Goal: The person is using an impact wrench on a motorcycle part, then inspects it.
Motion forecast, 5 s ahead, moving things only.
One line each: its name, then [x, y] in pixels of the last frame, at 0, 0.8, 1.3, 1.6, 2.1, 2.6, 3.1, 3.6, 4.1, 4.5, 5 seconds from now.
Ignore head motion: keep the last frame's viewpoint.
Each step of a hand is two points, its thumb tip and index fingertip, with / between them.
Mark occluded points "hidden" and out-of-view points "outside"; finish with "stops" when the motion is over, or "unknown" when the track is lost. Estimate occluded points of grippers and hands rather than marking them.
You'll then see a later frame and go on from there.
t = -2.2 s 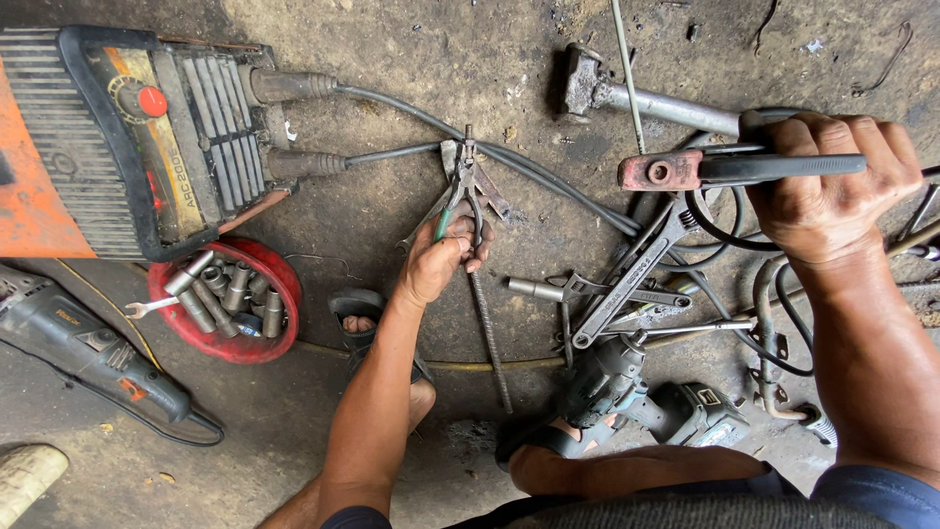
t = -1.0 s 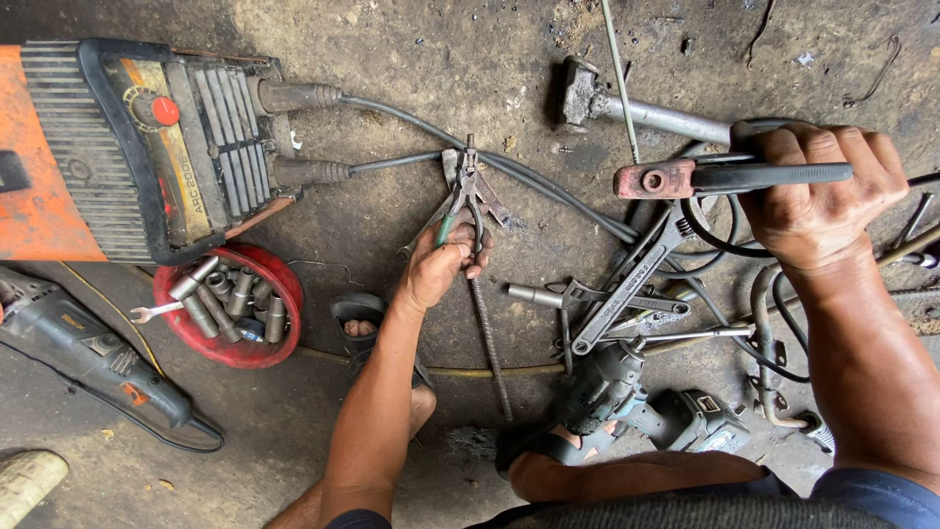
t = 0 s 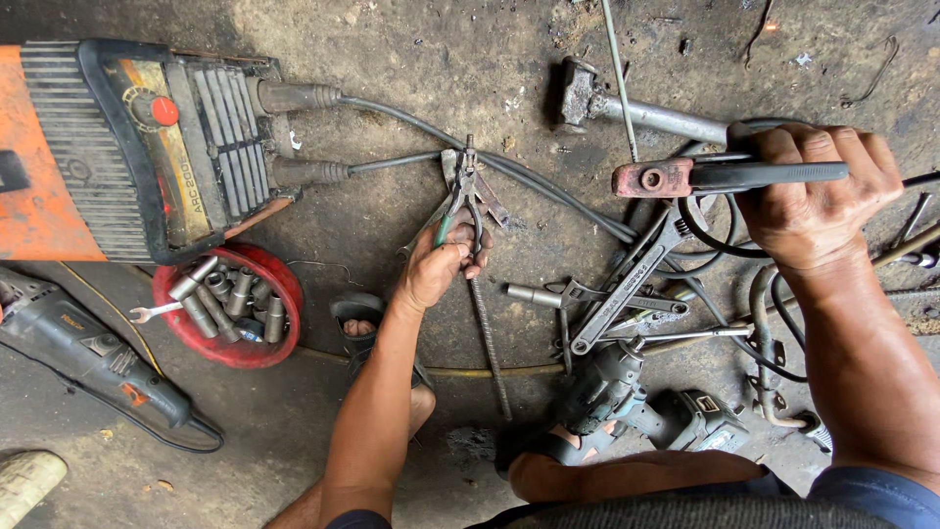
welding electrode holder with rod: [727, 176] [798, 135] [753, 201] [778, 185] [770, 172] stops
left hand: [468, 257]/[479, 239] [468, 257]/[473, 241] [466, 258]/[460, 250] [467, 260]/[473, 244] [468, 257]/[482, 235] [469, 259]/[486, 229] [469, 261]/[486, 234] [468, 259]/[487, 230] [468, 260]/[488, 224] [468, 259]/[486, 230] [469, 257]/[481, 240]
right hand: [727, 143]/[755, 150] [703, 189]/[730, 214] [715, 203]/[734, 205] [716, 181]/[765, 186] [706, 168]/[763, 182] [710, 155]/[759, 159] [709, 154]/[749, 148] [707, 156]/[756, 155] [703, 156]/[756, 156] [708, 154]/[758, 157] [726, 167]/[748, 162]

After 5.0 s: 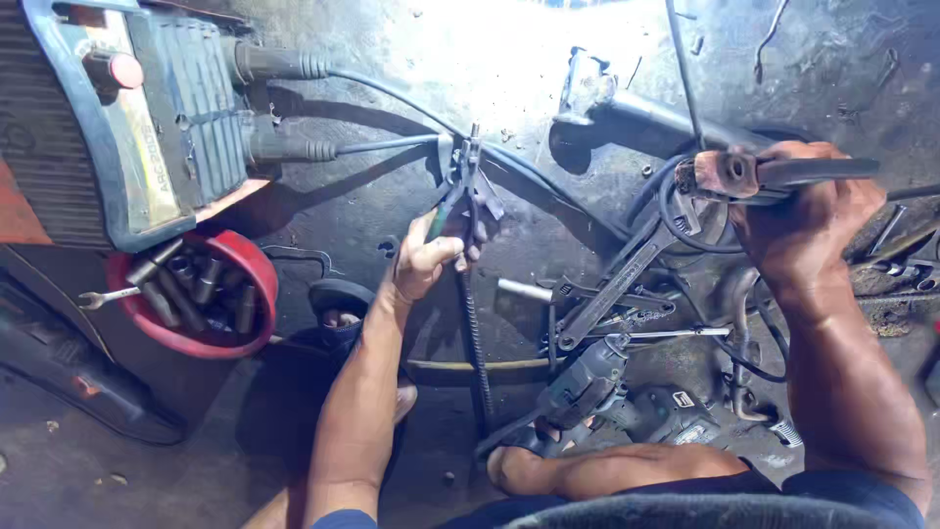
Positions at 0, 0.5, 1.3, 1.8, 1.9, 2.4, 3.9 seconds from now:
right hand: [733, 172]/[755, 168] [726, 191]/[757, 193] [709, 173]/[754, 185] [696, 175]/[757, 182] [699, 172]/[761, 178] [703, 159]/[743, 144] [718, 148]/[740, 143]

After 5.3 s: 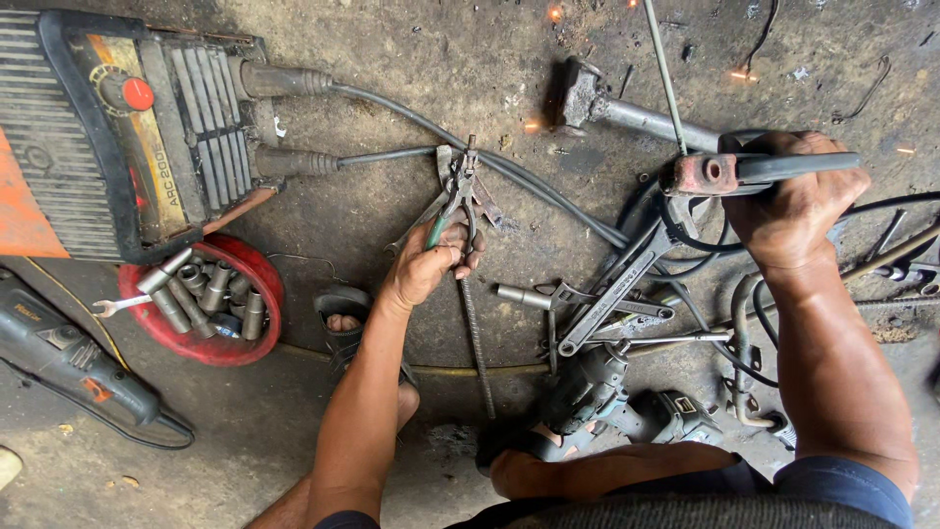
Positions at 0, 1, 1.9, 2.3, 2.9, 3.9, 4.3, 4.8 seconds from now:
green-handled pliers: [461, 193] [463, 192] [461, 193] [463, 193] [462, 193] [456, 205] [323, 325] [243, 362]
welding electrode holder with rod: [758, 170] [750, 170] [748, 184] [752, 168] [750, 166] [852, 361] [884, 280] [812, 322]
left hand: [457, 263]/[474, 238] [456, 263]/[483, 223] [459, 260]/[477, 236] [458, 262]/[475, 236] [460, 262]/[482, 231] [454, 266]/[457, 248] [342, 389]/[342, 372] [230, 446]/[246, 418]
right hand: [705, 158]/[734, 144] [713, 138]/[726, 151] [719, 144]/[737, 151] [721, 150]/[742, 149] [722, 142]/[744, 156] [775, 329]/[795, 319] [819, 248]/[783, 255] [762, 277]/[739, 284]

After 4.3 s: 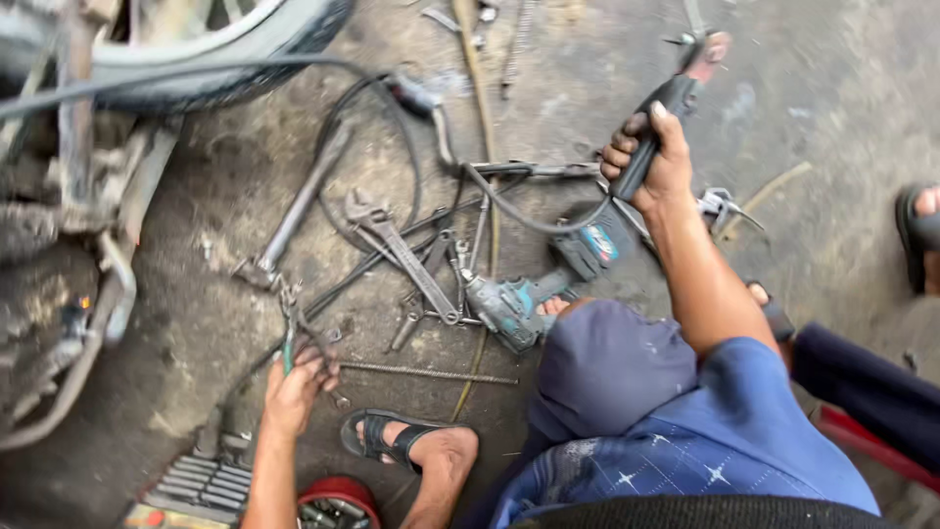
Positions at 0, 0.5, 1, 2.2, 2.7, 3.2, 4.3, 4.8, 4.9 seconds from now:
green-handled pliers: [292, 322] [218, 349] [205, 311] [274, 288] [193, 390] [197, 427] [181, 407] stops
welding electrode holder with rod: [665, 115] [670, 181] [723, 255] stops
metal-handled hammer: [298, 213] [298, 213] [298, 213] hidden [520, 74] outside outside [415, 18] [412, 28]
left hand: [319, 370]/[319, 358] [220, 413]/[233, 395] [227, 368]/[238, 338] [269, 345]/[288, 318] [212, 435]/[225, 410] [362, 294]/[358, 270] [206, 444]/[212, 407] stops
right hand: [650, 118]/[628, 137] [654, 168]/[639, 183] unknown

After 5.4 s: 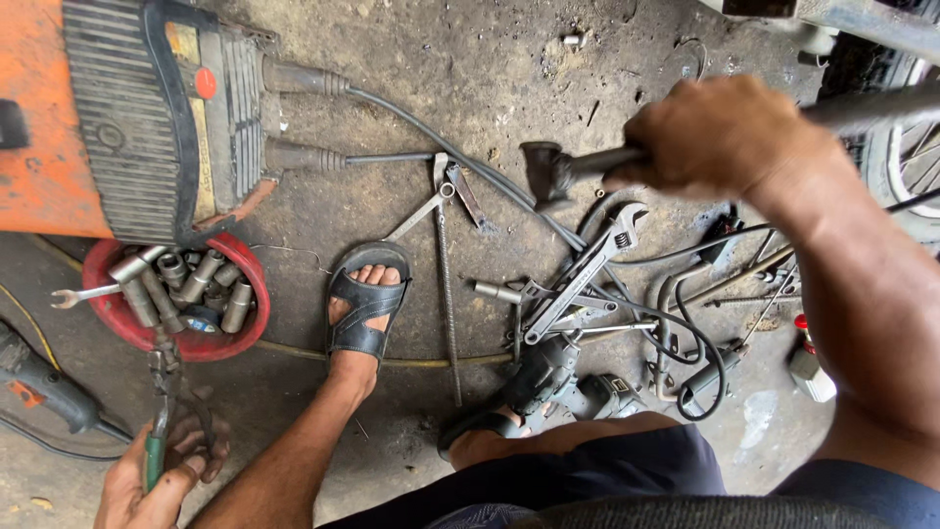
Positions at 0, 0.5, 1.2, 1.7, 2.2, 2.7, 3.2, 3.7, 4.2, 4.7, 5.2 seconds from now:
green-handled pliers: [164, 397] [162, 401] [262, 375] [239, 405] [263, 392] [446, 251] [532, 82] [571, 31] [568, 29] [572, 21] [558, 35]
metal-handled hammer: [646, 156] [614, 180] [578, 207] [593, 202] stops
left hand: [197, 469]/[201, 416] [195, 468]/[202, 408] [274, 447]/[300, 424] [266, 471]/[284, 442] [282, 460]/[300, 428] [404, 328]/[423, 244] [512, 187]/[540, 151] [554, 146]/[589, 86] [544, 145]/[577, 89] [541, 139]/[594, 82] [556, 126]/[534, 63]

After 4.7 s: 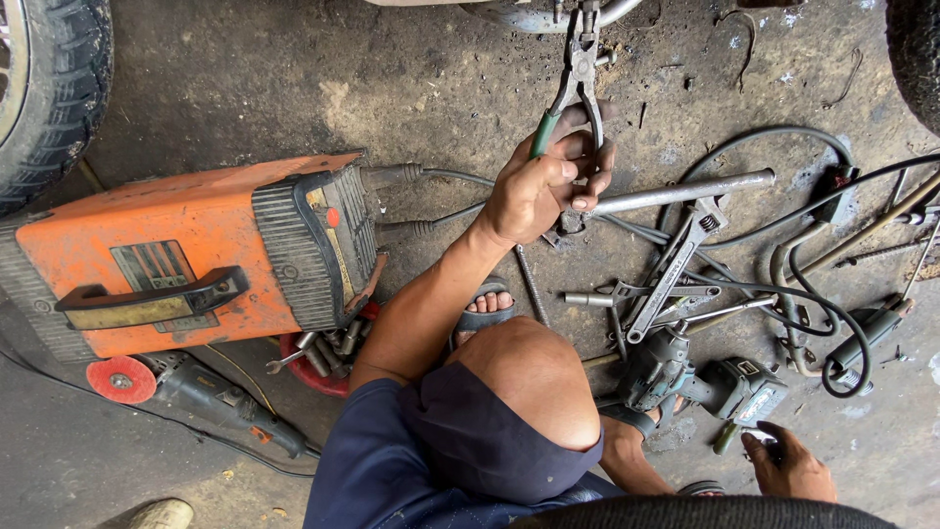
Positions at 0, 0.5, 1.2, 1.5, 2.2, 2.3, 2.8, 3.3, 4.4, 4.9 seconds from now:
green-handled pliers: [577, 81] [572, 88] [574, 88] [576, 82] [558, 81] [556, 87] [588, 167] [585, 206] [390, 186] [509, 104]
welding electrode holder with rod: [871, 332] [871, 332] [871, 332] [871, 332] [871, 332] [871, 332] [871, 332] [871, 332] [843, 251] hidden
left hand: [575, 181]/[612, 119] [589, 162]/[558, 115] [588, 162]/[586, 128] [588, 171]/[592, 145] [562, 159]/[540, 112] [560, 162]/[562, 141] [581, 232]/[583, 217] [566, 263]/[571, 248] [404, 235]/[397, 218] [508, 149]/[502, 148]
right hand: [748, 441]/[758, 432] [741, 440]/[752, 431] [742, 438]/[753, 428] [741, 434]/[754, 424] [743, 435]/[755, 426] [743, 435]/[756, 425] [746, 447]/[760, 437] [833, 497]/[861, 477] [852, 219]/[837, 242] unknown

